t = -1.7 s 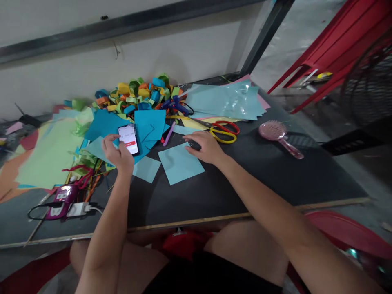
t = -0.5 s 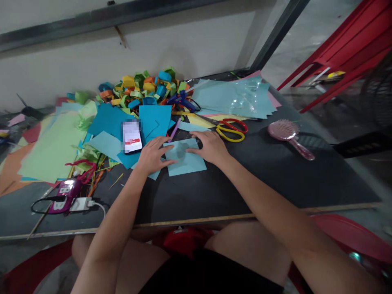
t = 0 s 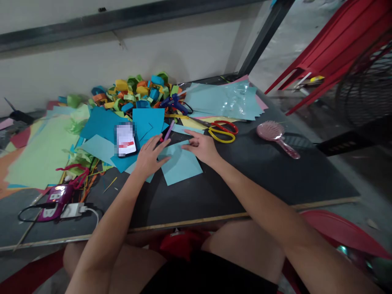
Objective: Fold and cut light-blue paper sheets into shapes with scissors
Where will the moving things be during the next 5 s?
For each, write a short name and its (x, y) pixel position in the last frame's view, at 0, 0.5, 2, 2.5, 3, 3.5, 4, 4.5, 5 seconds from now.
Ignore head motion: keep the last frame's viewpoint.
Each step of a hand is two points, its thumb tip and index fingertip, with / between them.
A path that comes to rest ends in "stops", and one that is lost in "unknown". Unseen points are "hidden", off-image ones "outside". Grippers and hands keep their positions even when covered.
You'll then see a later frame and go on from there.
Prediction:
light-blue paper sheet: (181, 163) (176, 154) (176, 161) (179, 146) (180, 143) (173, 147) (164, 134) (181, 133) (178, 179)
black smartphone: (126, 140) (126, 140) hidden (109, 133) stops
left hand: (171, 158)/(169, 141) (157, 142)/(151, 152) unknown
right hand: (181, 146)/(182, 134) (181, 145)/(182, 145) (179, 150)/(178, 147) (189, 139)/(189, 131) (194, 136)/(195, 126) (181, 155)/(177, 157) (207, 132)/(209, 135) (195, 130)/(191, 139) (178, 159)/(184, 166)

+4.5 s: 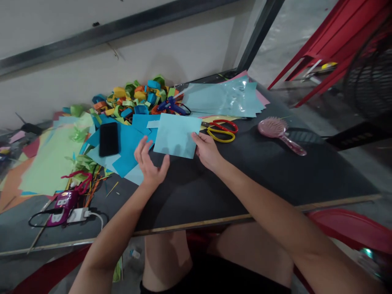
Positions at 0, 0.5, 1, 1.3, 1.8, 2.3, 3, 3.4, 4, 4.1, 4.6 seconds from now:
light-blue paper sheet: (177, 136) (176, 181) (181, 174) (182, 177) (179, 175) (178, 174) (175, 168) (170, 157) (178, 160) stops
left hand: (168, 155)/(155, 141) (176, 161)/(176, 155) (173, 155)/(174, 153) (176, 160)/(178, 156) (177, 163)/(179, 159) (175, 162)/(178, 157) (169, 160)/(172, 156) (158, 150)/(158, 147) (176, 172)/(177, 153) (180, 182)/(181, 155) (179, 186)/(182, 156)
right hand: (190, 132)/(189, 141) (175, 162)/(183, 168) (181, 152)/(178, 148) (183, 155)/(183, 153) (189, 156)/(188, 153) (189, 155)/(188, 151) (189, 154)/(188, 151) (190, 149)/(189, 142) (178, 158)/(176, 150) (180, 156)/(180, 148) (180, 155)/(180, 148)

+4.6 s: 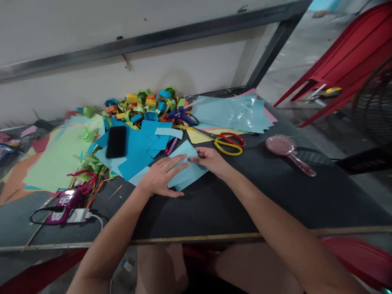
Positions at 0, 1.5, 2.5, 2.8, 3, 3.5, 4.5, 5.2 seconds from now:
light-blue paper sheet: (186, 166) (185, 165) (187, 182) (186, 181) (185, 185) (188, 184) (186, 186) (187, 188)
left hand: (185, 195)/(191, 164) (171, 163)/(169, 151) (176, 165)/(176, 155) (177, 165)/(174, 166) (179, 165)/(176, 167) (178, 162)/(179, 163) (182, 165)/(180, 165) (182, 168)/(181, 169)
right hand: (188, 163)/(188, 156) (190, 153)/(188, 154) (190, 175)/(183, 161) (189, 164)/(186, 155) (180, 162)/(179, 160) (186, 159)/(185, 162) (184, 163)/(183, 167) (184, 167)/(183, 169)

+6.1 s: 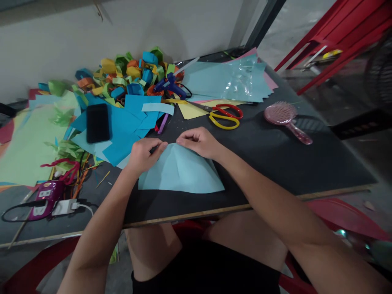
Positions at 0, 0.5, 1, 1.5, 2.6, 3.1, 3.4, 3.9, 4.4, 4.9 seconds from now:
light-blue paper sheet: (180, 170) (180, 167) (181, 163) (174, 136) (165, 122) (167, 123) (169, 123) (147, 127) (163, 135) (170, 134)
light-blue paper half sheet: hidden hidden hidden hidden hidden hidden hidden (202, 105) (175, 128) hidden
left hand: (168, 144)/(162, 151) (164, 143)/(157, 153) (161, 141)/(159, 148) (144, 131)/(139, 130) (122, 123)/(123, 136) (125, 123)/(126, 136) (128, 124)/(129, 137) (124, 123)/(125, 135) (141, 126)/(138, 141) (165, 140)/(160, 132)
right hand: (176, 143)/(179, 149) (180, 142)/(192, 148) (185, 139)/(188, 141) (198, 116)/(200, 117) (197, 116)/(196, 116) (204, 110)/(211, 124) (204, 110)/(212, 125) (217, 103)/(216, 116) (183, 128)/(183, 126) (178, 134)/(181, 122)

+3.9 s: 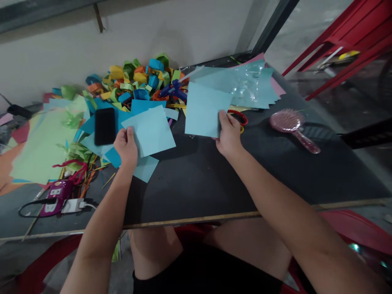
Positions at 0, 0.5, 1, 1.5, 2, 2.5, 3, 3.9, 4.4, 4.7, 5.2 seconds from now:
light-blue paper sheet: (151, 131) (166, 140) (173, 139) (178, 146) (162, 128) (164, 133) (165, 134) (172, 132) (172, 134) (143, 113) (112, 117)
light-blue paper half sheet: (206, 111) (178, 132) hidden hidden hidden hidden hidden hidden hidden hidden hidden
left hand: (129, 127)/(130, 139) (145, 131)/(142, 144) (168, 145)/(164, 137) (168, 147)/(171, 142) (152, 135)/(150, 136) (154, 138)/(150, 134) (154, 138)/(151, 138) (159, 140)/(159, 136) (160, 140)/(161, 134) (132, 128)/(131, 134) (120, 130)/(115, 133)
right hand: (221, 109)/(219, 121) (186, 133)/(186, 131) (181, 139)/(184, 127) (180, 145)/(178, 139) (181, 141)/(180, 138) (184, 138)/(182, 136) (183, 137)/(183, 135) (187, 133)/(188, 133) (186, 133)/(187, 135) (191, 131)/(184, 136) (186, 133)/(183, 138)

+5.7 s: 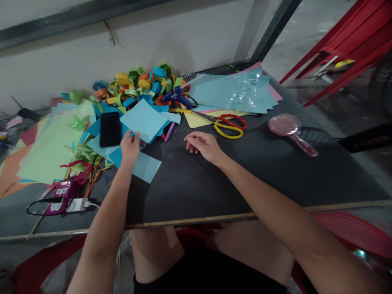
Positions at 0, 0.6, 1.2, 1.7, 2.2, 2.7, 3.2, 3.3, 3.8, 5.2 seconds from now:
light-blue paper sheet: (144, 121) (149, 124) (130, 112) (127, 116) (112, 120) (146, 120) (156, 127) (157, 127) (151, 121) (136, 115)
light-blue paper strip: (171, 117) (171, 117) (161, 125) (155, 130) (140, 131) (177, 133) (194, 127) (198, 123) (187, 117) (182, 138)
bright blue paper square: (159, 111) (159, 111) (143, 116) (140, 120) (126, 121) (152, 130) (157, 132) (157, 133) (166, 134) (166, 134)
left hand: (140, 132)/(137, 130) (154, 146)/(149, 129) (127, 130)/(130, 134) (121, 132)/(124, 136) (111, 134)/(113, 140) (138, 137)/(140, 134) (147, 136)/(147, 140) (148, 135)/(147, 140) (141, 131)/(141, 134) (125, 128)/(128, 128)
right hand: (187, 138)/(185, 142) (186, 141)/(184, 144) (185, 141)/(184, 142) (168, 129)/(161, 106) (164, 128)/(162, 130) (196, 144)/(190, 143) (210, 122)/(212, 122) (213, 117)/(217, 118) (200, 115)/(203, 116) (179, 120)/(181, 119)

